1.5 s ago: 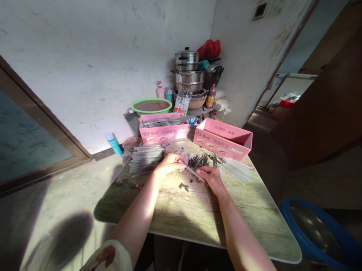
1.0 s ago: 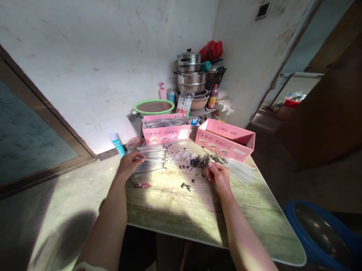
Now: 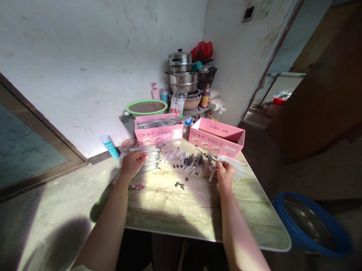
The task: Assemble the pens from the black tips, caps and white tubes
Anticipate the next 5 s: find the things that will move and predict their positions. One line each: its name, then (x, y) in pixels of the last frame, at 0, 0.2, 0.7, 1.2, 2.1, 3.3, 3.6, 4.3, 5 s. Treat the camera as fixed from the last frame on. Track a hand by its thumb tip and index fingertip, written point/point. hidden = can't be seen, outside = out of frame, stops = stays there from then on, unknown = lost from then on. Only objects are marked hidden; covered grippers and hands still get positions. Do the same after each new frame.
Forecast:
white pen tube: (214, 171) (209, 168) (213, 166) (214, 166) (218, 162) (203, 165) (208, 163) (204, 163) (202, 164)
left hand: (147, 158)/(147, 157) (167, 161)/(167, 161) (190, 172)/(190, 176) (198, 170)/(199, 169) (185, 168)/(186, 168) (192, 170)/(191, 164) (189, 179)/(188, 177) (187, 164)/(188, 164) (189, 165)/(188, 166)
right hand: (216, 159)/(217, 166) (213, 158)/(213, 165) (217, 158)/(220, 164) (219, 158)/(221, 164) (224, 159)/(226, 166) (203, 163)/(207, 166) (212, 160)/(214, 163) (207, 162)/(209, 163) (204, 164)/(206, 163)

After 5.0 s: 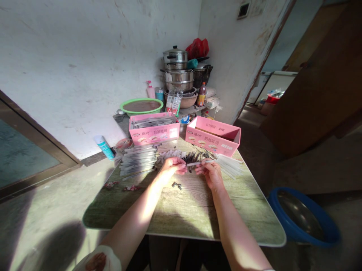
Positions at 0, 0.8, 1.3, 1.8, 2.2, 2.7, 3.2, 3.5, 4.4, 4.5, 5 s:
white pen tube: (199, 163) (197, 164) (198, 163) (198, 163) (198, 163) (198, 163) (197, 164) (202, 163) (201, 165) (199, 165) (192, 173)
left hand: (185, 164)/(185, 165) (187, 163)/(185, 170) (186, 161)/(185, 168) (186, 160)/(185, 168) (186, 161)/(185, 166) (188, 162)/(185, 170) (188, 166)/(186, 167) (170, 161)/(174, 158) (179, 163)/(182, 160) (181, 162)/(182, 158) (183, 162)/(184, 157)
right hand: (201, 163)/(203, 162) (200, 162)/(202, 163) (200, 161)/(201, 163) (200, 161)/(201, 163) (200, 161)/(201, 163) (200, 161)/(202, 164) (201, 160)/(203, 165) (203, 160)/(205, 164) (201, 161)/(203, 165) (199, 162)/(201, 165) (190, 172)/(188, 174)

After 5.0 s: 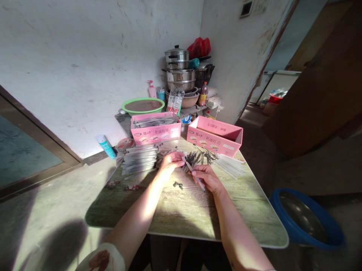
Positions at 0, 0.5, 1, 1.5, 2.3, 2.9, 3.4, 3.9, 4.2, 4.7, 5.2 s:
white pen tube: (193, 173) (194, 173) (195, 174) (193, 173) (188, 164) (144, 160) hidden hidden hidden hidden hidden
left hand: (184, 162)/(185, 157) (185, 160)/(183, 157) (188, 164)/(185, 161) (190, 164)/(188, 157) (177, 164)/(178, 164) (137, 163)/(139, 163) (147, 156)/(150, 156) (171, 162)/(175, 163) (170, 165)/(174, 166) (172, 168)/(175, 168) (188, 171)/(187, 171)
right hand: (191, 172)/(190, 174) (191, 172)/(190, 174) (191, 172)/(191, 174) (190, 171)/(190, 173) (198, 162)/(199, 165) (205, 159)/(206, 167) (221, 168)/(221, 170) (209, 159)/(210, 167) (206, 159)/(207, 164) stops

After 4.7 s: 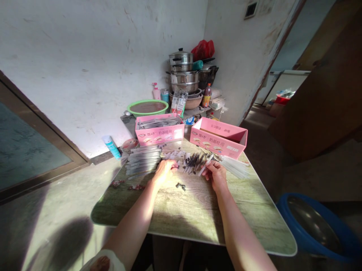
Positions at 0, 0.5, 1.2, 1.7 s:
white pen tube: (206, 165) (207, 165) (208, 165) (215, 163)
left hand: (175, 169)/(178, 169) (191, 172)/(190, 172) (180, 167)/(184, 167) (179, 166)/(182, 166)
right hand: (205, 163)/(208, 166) (207, 162)/(210, 166) (209, 161)/(212, 165) (216, 161)/(220, 164)

